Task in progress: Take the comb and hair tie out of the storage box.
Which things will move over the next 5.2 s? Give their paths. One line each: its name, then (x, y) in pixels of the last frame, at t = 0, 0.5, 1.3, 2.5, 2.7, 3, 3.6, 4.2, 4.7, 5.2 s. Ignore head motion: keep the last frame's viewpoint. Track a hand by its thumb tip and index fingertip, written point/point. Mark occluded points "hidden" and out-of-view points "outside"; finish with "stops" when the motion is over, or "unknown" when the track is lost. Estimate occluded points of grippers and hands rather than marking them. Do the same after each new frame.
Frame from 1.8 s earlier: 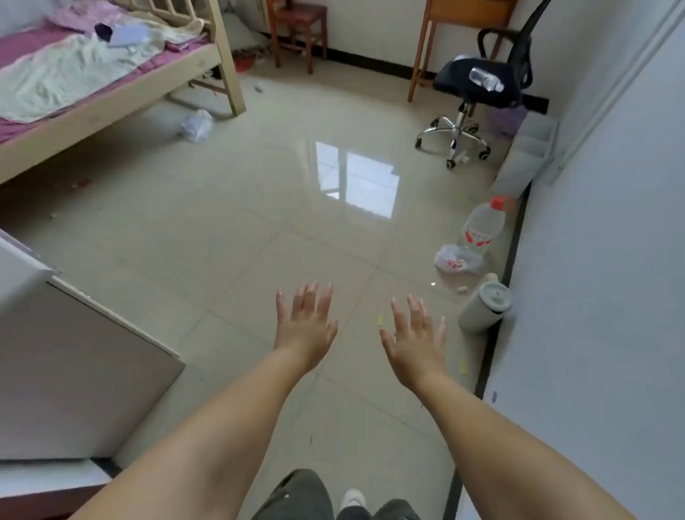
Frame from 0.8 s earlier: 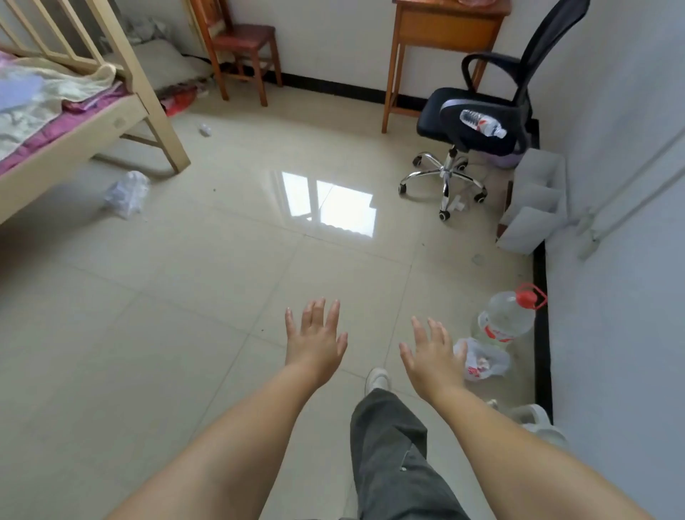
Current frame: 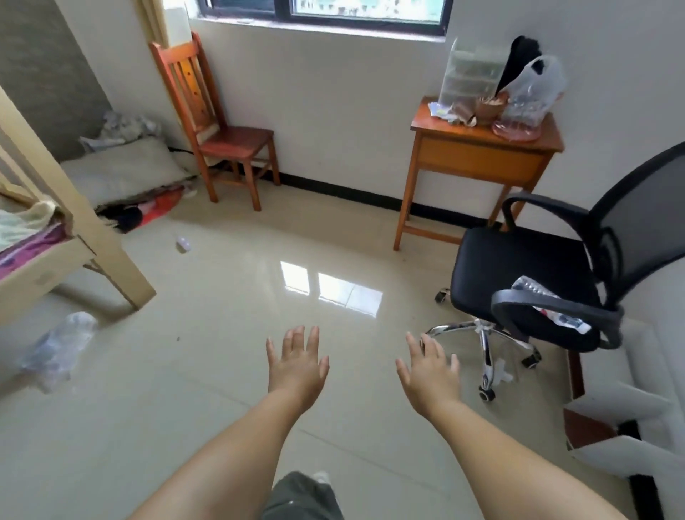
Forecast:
teal wide-tooth comb: hidden hidden hidden (471, 68) (471, 68) (470, 77) (467, 81) (472, 75) (466, 68) (393, 80)
beige scrunchie hair tie: hidden hidden hidden (459, 74) (459, 74) (464, 77) (458, 86) (464, 73) (445, 63) (378, 84)
left hand: (323, 351)/(312, 321) (383, 209)/(379, 194) (439, 79)/(439, 69) (451, 58)/(455, 55) (455, 55)/(458, 49) (461, 74)/(460, 75) (455, 79)/(456, 80) (460, 72)/(460, 71) (443, 62)/(445, 61) (374, 83)/(376, 80)
right hand: (399, 357)/(409, 331) (433, 217)/(441, 207) (466, 83)/(474, 81) (469, 90)/(468, 86) (461, 83)/(455, 86) (477, 72)/(482, 73) (473, 83)/(476, 82) (478, 78)/(476, 82) (468, 74)/(467, 75) (402, 84)/(403, 87)

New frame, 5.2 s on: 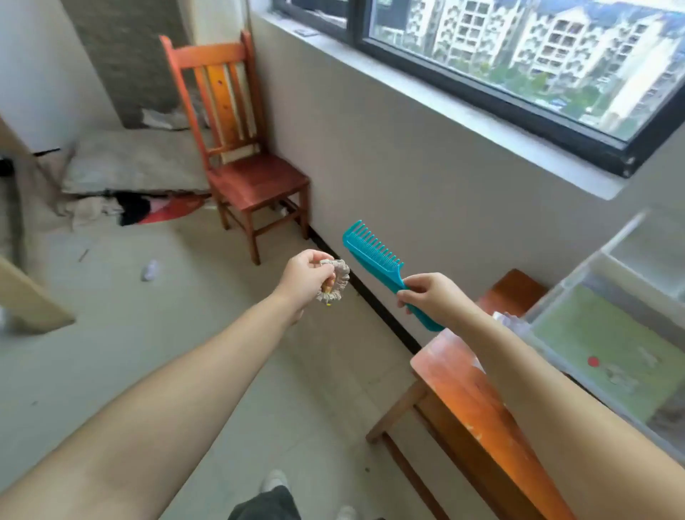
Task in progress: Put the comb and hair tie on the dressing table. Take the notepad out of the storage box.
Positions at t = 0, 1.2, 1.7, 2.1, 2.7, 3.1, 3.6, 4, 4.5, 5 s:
teal wide-tooth comb: (390, 273) outside hidden hidden hidden hidden hidden hidden hidden hidden
right hand: (402, 295)/(398, 306) outside unknown

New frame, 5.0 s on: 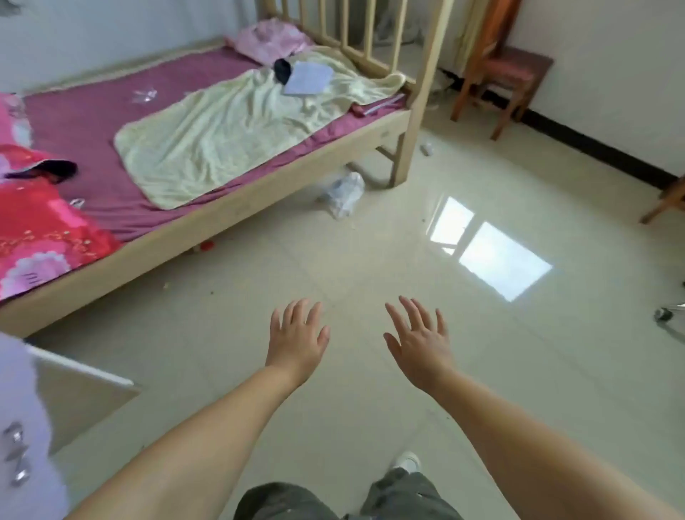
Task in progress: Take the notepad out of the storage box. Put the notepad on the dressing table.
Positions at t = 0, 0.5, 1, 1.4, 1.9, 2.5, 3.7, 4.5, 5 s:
left hand: (325, 324)/(319, 302) (613, 280)/(601, 258) outside outside outside outside outside outside outside
right hand: (387, 332)/(390, 301) (657, 296)/(670, 278) outside outside outside outside outside outside outside

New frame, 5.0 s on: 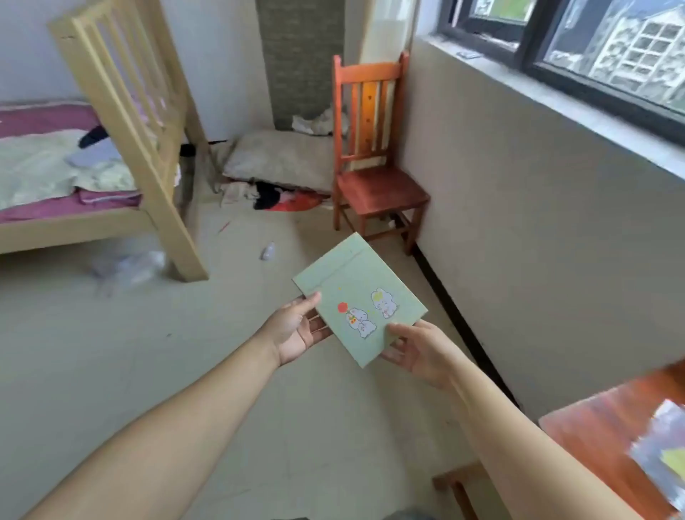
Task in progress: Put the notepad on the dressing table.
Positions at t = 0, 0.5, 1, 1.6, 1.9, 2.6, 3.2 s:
green cartoon notepad: (360, 300) (73, 339) outside outside outside outside outside
left hand: (323, 298)/(334, 294) outside/(9, 342) outside outside outside outside outside
right hand: (386, 330)/(379, 319) (87, 309)/(77, 315) outside outside outside outside outside

